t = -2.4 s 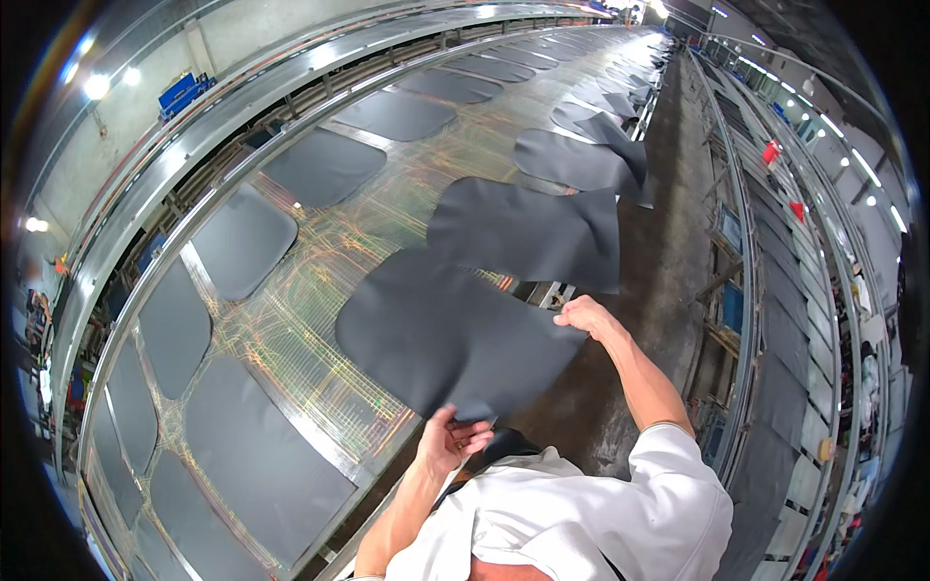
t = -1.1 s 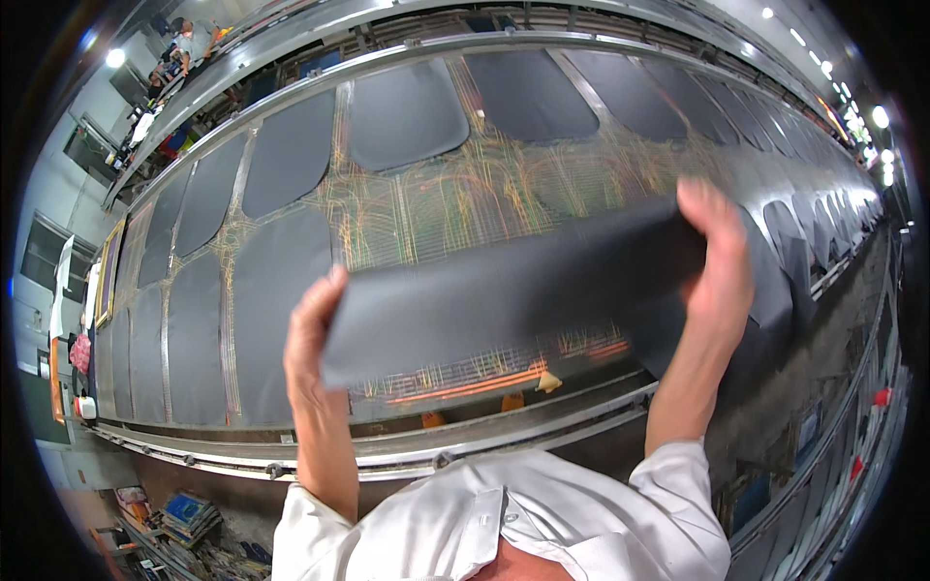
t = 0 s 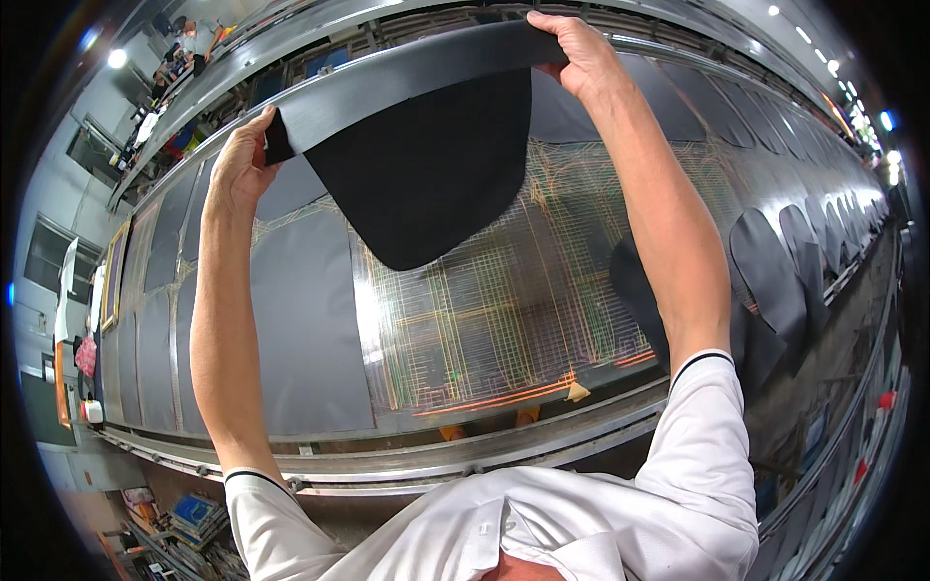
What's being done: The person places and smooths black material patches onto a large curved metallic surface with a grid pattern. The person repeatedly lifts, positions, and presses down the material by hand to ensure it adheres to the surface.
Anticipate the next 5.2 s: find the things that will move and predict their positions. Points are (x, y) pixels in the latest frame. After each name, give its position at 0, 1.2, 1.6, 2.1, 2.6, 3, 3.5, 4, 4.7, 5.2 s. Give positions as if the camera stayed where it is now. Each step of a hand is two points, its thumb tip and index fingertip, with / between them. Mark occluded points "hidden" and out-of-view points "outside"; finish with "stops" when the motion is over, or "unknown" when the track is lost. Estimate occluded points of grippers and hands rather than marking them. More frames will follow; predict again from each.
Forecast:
black leather-like patch with rounded end: (421, 145) (459, 286) (460, 287) (459, 289) stops
left hand: (269, 104)/(273, 109) (384, 376)/(380, 387) (389, 385)/(388, 396) (394, 401)/(395, 410) (403, 407)/(403, 416) (406, 412)/(405, 420) (406, 413)/(405, 422) stops
right hand: (532, 9)/(529, 14) (547, 352)/(547, 359) (551, 356)/(555, 367) (556, 366)/(561, 373) (566, 373)/(571, 378) stops

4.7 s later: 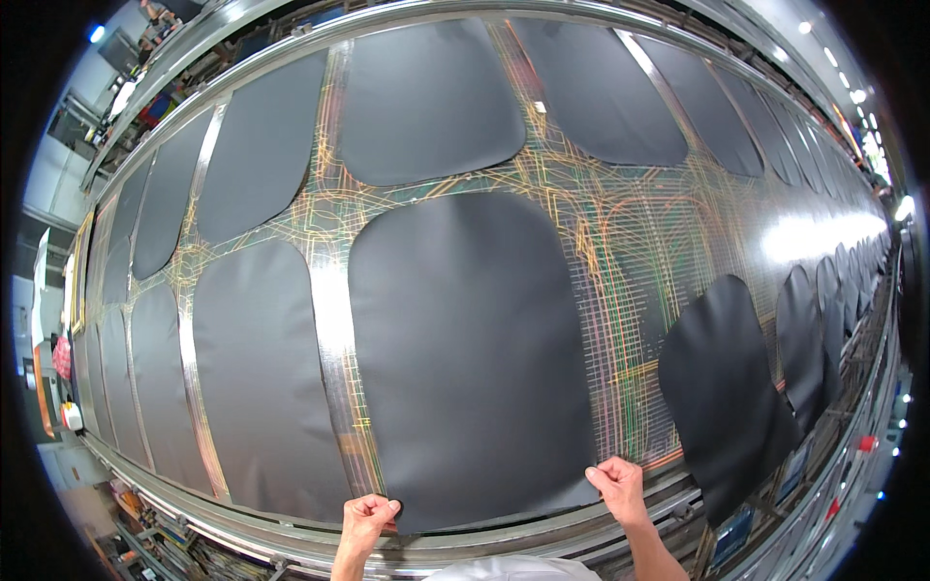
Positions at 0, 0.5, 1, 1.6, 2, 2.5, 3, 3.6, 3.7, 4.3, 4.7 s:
right hand: (589, 471)/(595, 480) (586, 472)/(591, 480) (583, 471)/(588, 480) (584, 470)/(590, 479) (588, 472)/(593, 482) (590, 467)/(595, 478) (586, 465)/(589, 462) (568, 275)/(571, 276) (560, 249)/(565, 253) (552, 239)/(559, 243) (551, 238)/(559, 244)

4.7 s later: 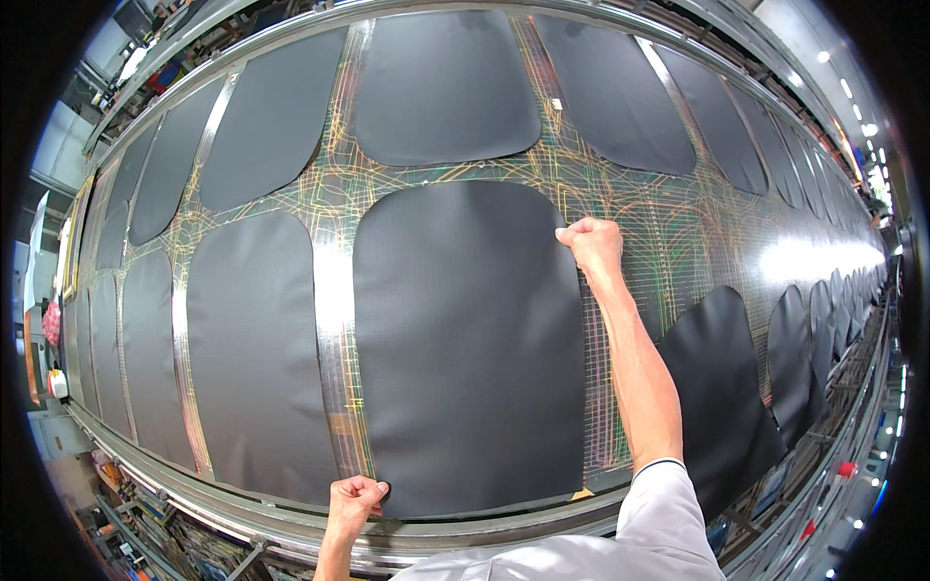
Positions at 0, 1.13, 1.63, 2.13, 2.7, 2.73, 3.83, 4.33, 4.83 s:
black leather-like patch with rounded end: (469, 346) (478, 366) stops
black leather-like patch with rounded end: (719, 389) (719, 389) (719, 389) (719, 389) (719, 389) (719, 389) (664, 389) (680, 391) (740, 428)
left hand: (384, 484)/(382, 492) (437, 225)/(420, 187) (452, 387)/(444, 345) (448, 453)/(433, 414) (470, 476)/(468, 434) (459, 460)/(457, 419) (670, 523)/(653, 514) (669, 499)/(659, 501) (715, 529)/(717, 519)
right hand: (558, 234)/(565, 239) (481, 237)/(493, 199) (469, 371)/(507, 331) (489, 509)/(524, 468) (543, 526)/(565, 497) (544, 526)/(566, 499) (759, 418)/(762, 415) (764, 420)/(763, 420) (829, 440)/(823, 444)

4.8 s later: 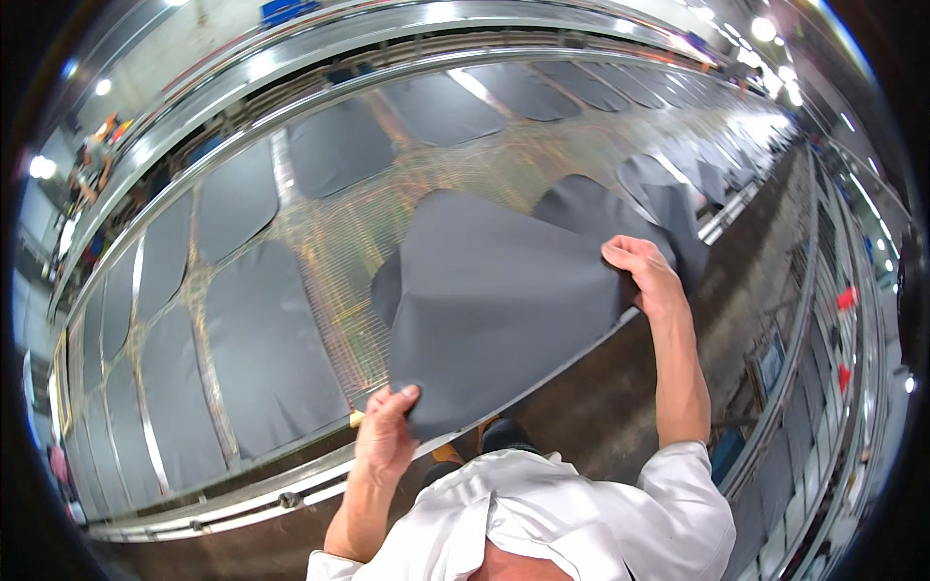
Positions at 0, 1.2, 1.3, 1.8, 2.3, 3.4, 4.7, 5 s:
black leather-like patch with rounded end: (494, 312) (359, 162) (367, 204) (387, 285) (391, 290) (396, 296) (404, 296) (405, 295)
left hand: (413, 392)/(420, 383) (237, 184)/(241, 190) (255, 239)/(257, 246) (346, 366)/(347, 374) (356, 379)/(359, 389) (364, 396)/(367, 404) (375, 402)/(376, 411) (377, 404)/(376, 413)
right hand: (599, 246)/(601, 257) (457, 93)/(455, 98) (462, 144)/(462, 151) (482, 299)/(485, 303) (491, 310)/(497, 314) (503, 319)/(507, 325) (516, 328)/(522, 329) (517, 328)/(523, 330)

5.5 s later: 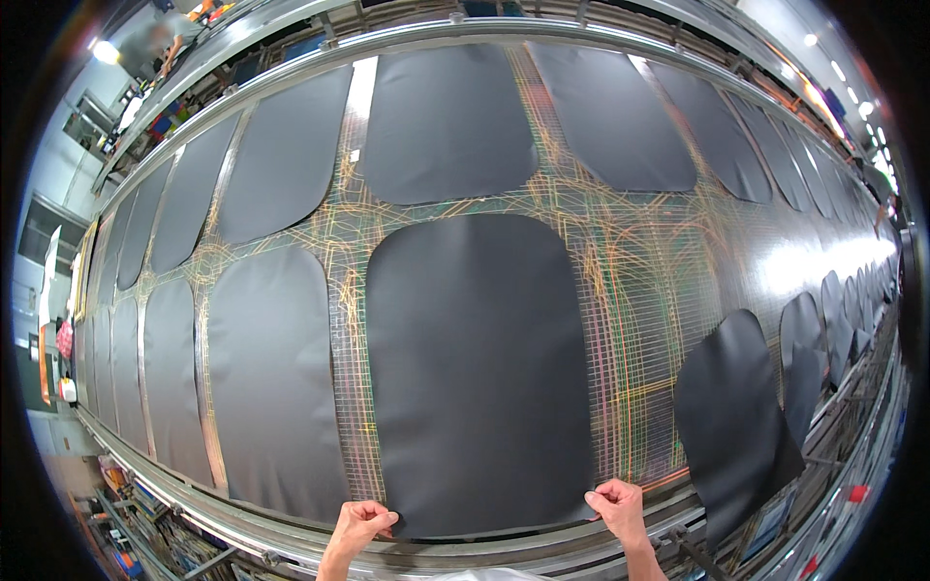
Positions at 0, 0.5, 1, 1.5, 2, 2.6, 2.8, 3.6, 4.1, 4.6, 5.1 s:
black leather-like patch with rounded end: (480, 372) (477, 374) (479, 373) (480, 376) (480, 386) (488, 398) (488, 397) (494, 391) stops
left hand: (394, 514)/(390, 521) (391, 515)/(387, 522) (392, 516)/(388, 523) (394, 513)/(391, 519) (388, 505)/(387, 511) (380, 499)/(377, 506) (381, 500)/(376, 507) (504, 391)/(499, 342) (438, 307)/(436, 271) (422, 479)/(410, 447) (447, 424)/(414, 389)
right hand: (589, 495)/(593, 499) (586, 497)/(591, 502) (587, 497)/(591, 501) (589, 491)/(590, 496) (583, 491)/(587, 494) (577, 491)/(577, 500) (576, 490)/(576, 499) (482, 304)/(472, 269) (445, 386)/(447, 346) (455, 500)/(461, 469) (557, 497)/(594, 462)

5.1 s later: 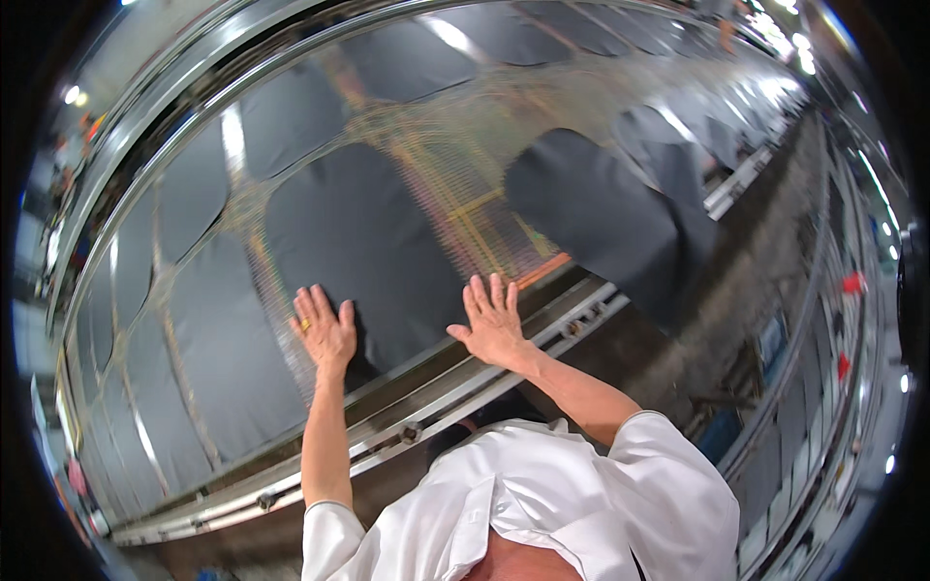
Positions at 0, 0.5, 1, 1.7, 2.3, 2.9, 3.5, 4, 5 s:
black leather-like patch with rounded end: (607, 218) (607, 218) (604, 235) (651, 186) (656, 167) (502, 99) (481, 165) (483, 189) (487, 194)
left hand: (345, 305)/(312, 288) (526, 333)/(525, 332) (645, 305)/(636, 310) (620, 234)/(618, 226) (631, 164)/(610, 145) outside/(418, 4) (439, 239)/(443, 244) (465, 281)/(465, 289) (476, 296)/(476, 307)
right hand: (454, 325)/(471, 284) (689, 235)/(700, 223) (684, 208)/(688, 211) (735, 112)/(740, 126) (733, 82)/(722, 69) outside (572, 161)/(573, 165) (586, 202)/(587, 208) (595, 216)/(601, 223)

